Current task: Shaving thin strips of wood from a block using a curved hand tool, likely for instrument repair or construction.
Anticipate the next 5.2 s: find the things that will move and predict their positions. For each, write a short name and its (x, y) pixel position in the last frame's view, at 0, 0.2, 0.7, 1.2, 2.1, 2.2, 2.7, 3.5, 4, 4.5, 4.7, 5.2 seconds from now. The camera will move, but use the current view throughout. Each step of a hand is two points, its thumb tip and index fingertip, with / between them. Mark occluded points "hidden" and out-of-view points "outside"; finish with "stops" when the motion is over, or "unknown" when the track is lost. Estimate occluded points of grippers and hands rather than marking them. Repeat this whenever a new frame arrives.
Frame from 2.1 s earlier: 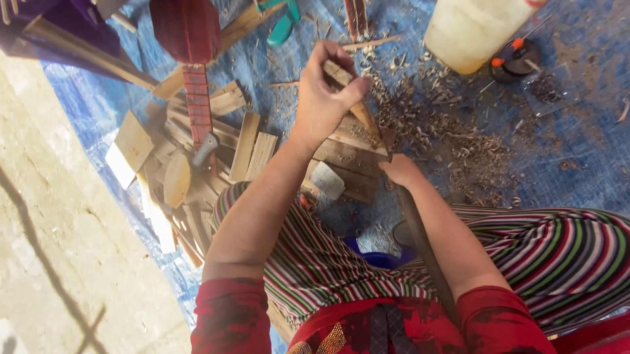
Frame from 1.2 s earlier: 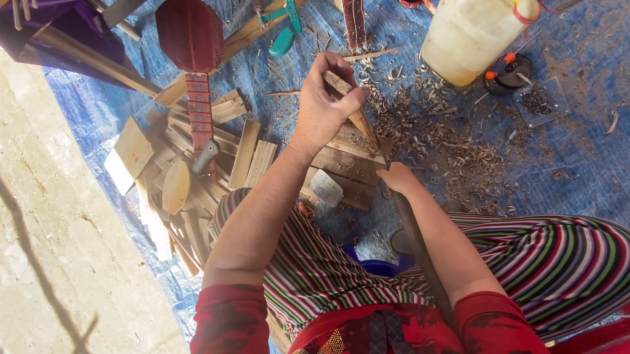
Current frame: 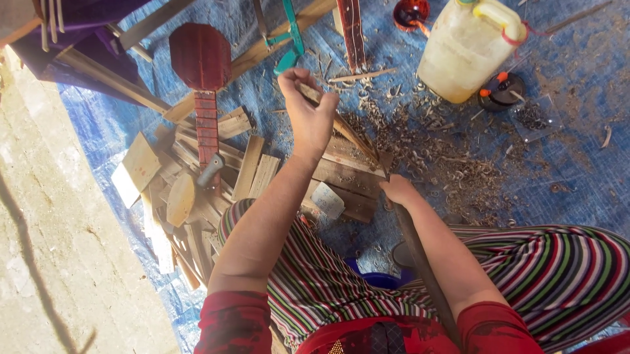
long wooden slat: (340, 124) (328, 120) (324, 118) (326, 119) (332, 122) (330, 123) (329, 119) (335, 119) stops
long-handled hooked knife: (404, 216) (400, 210) (392, 204) (392, 204) (395, 210) (397, 206) (396, 204) (402, 212) (400, 212) (399, 209) (397, 207) (408, 208)
left hand: (362, 76)/(344, 68) (346, 68)/(327, 66) (312, 77)/(295, 83) (317, 79)/(300, 85) (327, 79)/(308, 83) (324, 80)/(305, 84) (320, 74)/(302, 81) (334, 78)/(311, 81) (328, 71)/(307, 77) (335, 76)/(312, 81) stops
right hand: (386, 172)/(390, 177) (382, 171)/(384, 175) (368, 172)/(369, 183) (369, 174)/(370, 181) (375, 177)/(375, 187) (375, 172)/(373, 180) (374, 171)/(373, 181) (380, 174)/(383, 184) (375, 175)/(374, 182) (376, 172)/(376, 180) (375, 173)/(376, 182) (386, 171)/(388, 180)

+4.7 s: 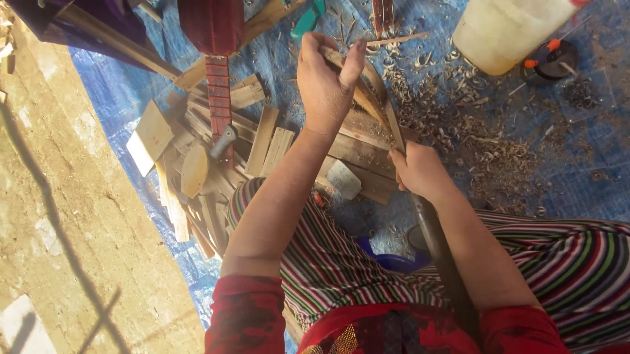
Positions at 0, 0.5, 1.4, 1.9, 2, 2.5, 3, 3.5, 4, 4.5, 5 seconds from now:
long wooden slat: (359, 93) (361, 95) (355, 88) (356, 92) (354, 90) (357, 90) (353, 90) (355, 93) (361, 97) (364, 108) (361, 107)
long-handled hooked knife: (416, 192) (426, 193) (415, 196) (418, 197) (417, 196) (418, 196) (435, 206) (428, 198) (429, 192) (423, 198) (413, 195)
left hand: (363, 45)/(334, 49) (360, 43)/(330, 47) (349, 36)/(324, 44) (354, 42)/(324, 46) (354, 42)/(324, 47) (355, 41)/(324, 45) (315, 54)/(301, 29) (330, 43)/(317, 45) (337, 81)/(331, 95) (352, 97)/(340, 107) (369, 110)/(347, 114)
right hand: (394, 154)/(395, 164) (406, 151)/(407, 161) (394, 155)/(396, 165) (399, 158)/(408, 155) (396, 156)/(407, 153) (399, 158)/(408, 156) (413, 163)/(423, 139) (400, 147)/(394, 143) (410, 153)/(411, 150) (405, 157)/(404, 164) (394, 159)/(397, 166)

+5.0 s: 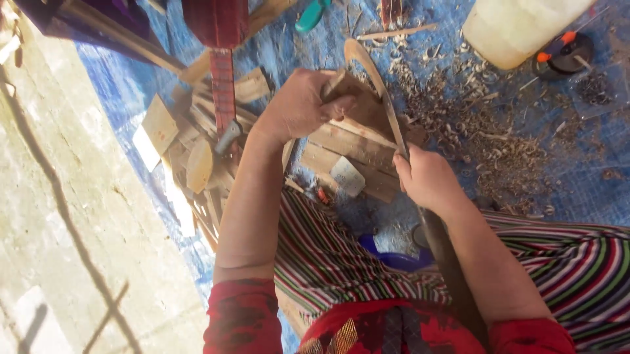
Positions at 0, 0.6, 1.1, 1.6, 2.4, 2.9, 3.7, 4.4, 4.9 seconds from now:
long wooden slat: (362, 106) (365, 109) (363, 102) (359, 101) (330, 97) (340, 102) (342, 98) (341, 98) (340, 93)
left hand: (370, 110)/(349, 113) (369, 110)/(344, 117) (366, 107)/(335, 116) (339, 104)/(330, 99) (327, 84)/(306, 68) (329, 84)/(312, 74) (332, 85)/(312, 72) (334, 86)/(317, 69) (327, 66)/(311, 61)
right hand: (399, 157)/(402, 164) (405, 151)/(405, 163) (404, 156)/(404, 154) (409, 153)/(409, 165) (390, 168)/(389, 173) (395, 171)/(391, 172) (388, 164)/(396, 168) (394, 161)/(403, 163) (394, 161)/(397, 168)

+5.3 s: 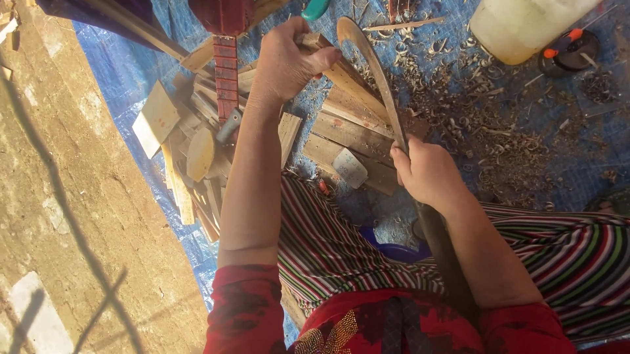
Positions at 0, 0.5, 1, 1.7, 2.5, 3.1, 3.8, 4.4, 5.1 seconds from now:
long wooden slat: (349, 81) (349, 79) (350, 80) (371, 92) (355, 92) (355, 95) (349, 90) (346, 89) (342, 96)
long-handled hooked knife: (414, 184) (412, 191) (415, 195) (420, 193) (409, 182) (413, 185) (421, 191) (411, 194) (435, 208)
left hand: (338, 56)/(321, 45) (339, 60)/(321, 46) (338, 61)/(321, 47) (361, 75)/(345, 81) (350, 85)/(326, 93) (343, 87)/(322, 104) (338, 75)/(320, 91) (317, 82)/(300, 90) (305, 84)/(297, 75)
right hand: (397, 153)/(398, 155) (393, 152)/(402, 155) (396, 151)/(405, 154) (400, 149)/(401, 157) (388, 147)/(389, 162) (394, 143)/(395, 154) (401, 150)/(408, 160) (387, 159)/(397, 159) (421, 168)/(423, 172)

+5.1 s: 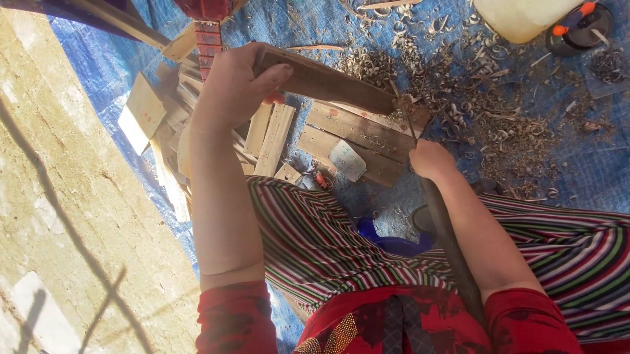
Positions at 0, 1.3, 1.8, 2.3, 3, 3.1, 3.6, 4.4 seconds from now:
long wooden slat: (327, 84) (370, 58) (422, 102) (407, 96) (301, 49) (305, 50) (338, 71) (333, 90)
long-handled hooked knife: (431, 195) (428, 175) (431, 170) (453, 156) (445, 172) (448, 170) (424, 181) (420, 170)
left hand: (287, 72)/(277, 62) (375, 92)/(373, 76) (384, 110)/(396, 99) (399, 200)/(394, 187) (331, 60)/(335, 62) (330, 63)/(328, 60) (343, 72)/(334, 77) (339, 94)/(335, 97)
right hand: (417, 154)/(419, 158) (406, 139)/(404, 138) (438, 109)/(411, 107) (476, 93)/(441, 93) (430, 129)/(427, 123) (434, 129)/(431, 124) (400, 137)/(405, 139) (400, 121)/(410, 124)

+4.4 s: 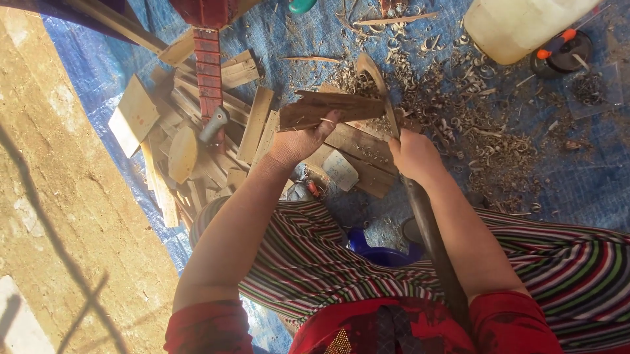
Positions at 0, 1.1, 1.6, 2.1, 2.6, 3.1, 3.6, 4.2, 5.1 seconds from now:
long wooden slat: (331, 109) (328, 115) (328, 113) (325, 112) (326, 110) (326, 111) (323, 109) (305, 67) (310, 62)
long-handled hooked knife: (411, 187) (400, 191) (408, 187) (399, 190) (400, 189) (399, 191) (412, 190) (406, 199) (402, 196)
left hand: (336, 113)/(333, 116) (334, 116)/(329, 119) (333, 117)/(327, 115) (331, 113)/(326, 106) (334, 114)/(327, 111) (334, 111)/(325, 119) (328, 114)/(324, 119) (322, 62)/(303, 60) (330, 59)/(310, 57)
right hand: (393, 139)/(402, 142) (378, 146)/(388, 138) (388, 139)/(397, 134) (377, 143)/(387, 138) (379, 145)/(389, 143) (378, 145)/(389, 151) (394, 141)/(401, 140) (386, 156)/(394, 161) (382, 147)/(389, 153)

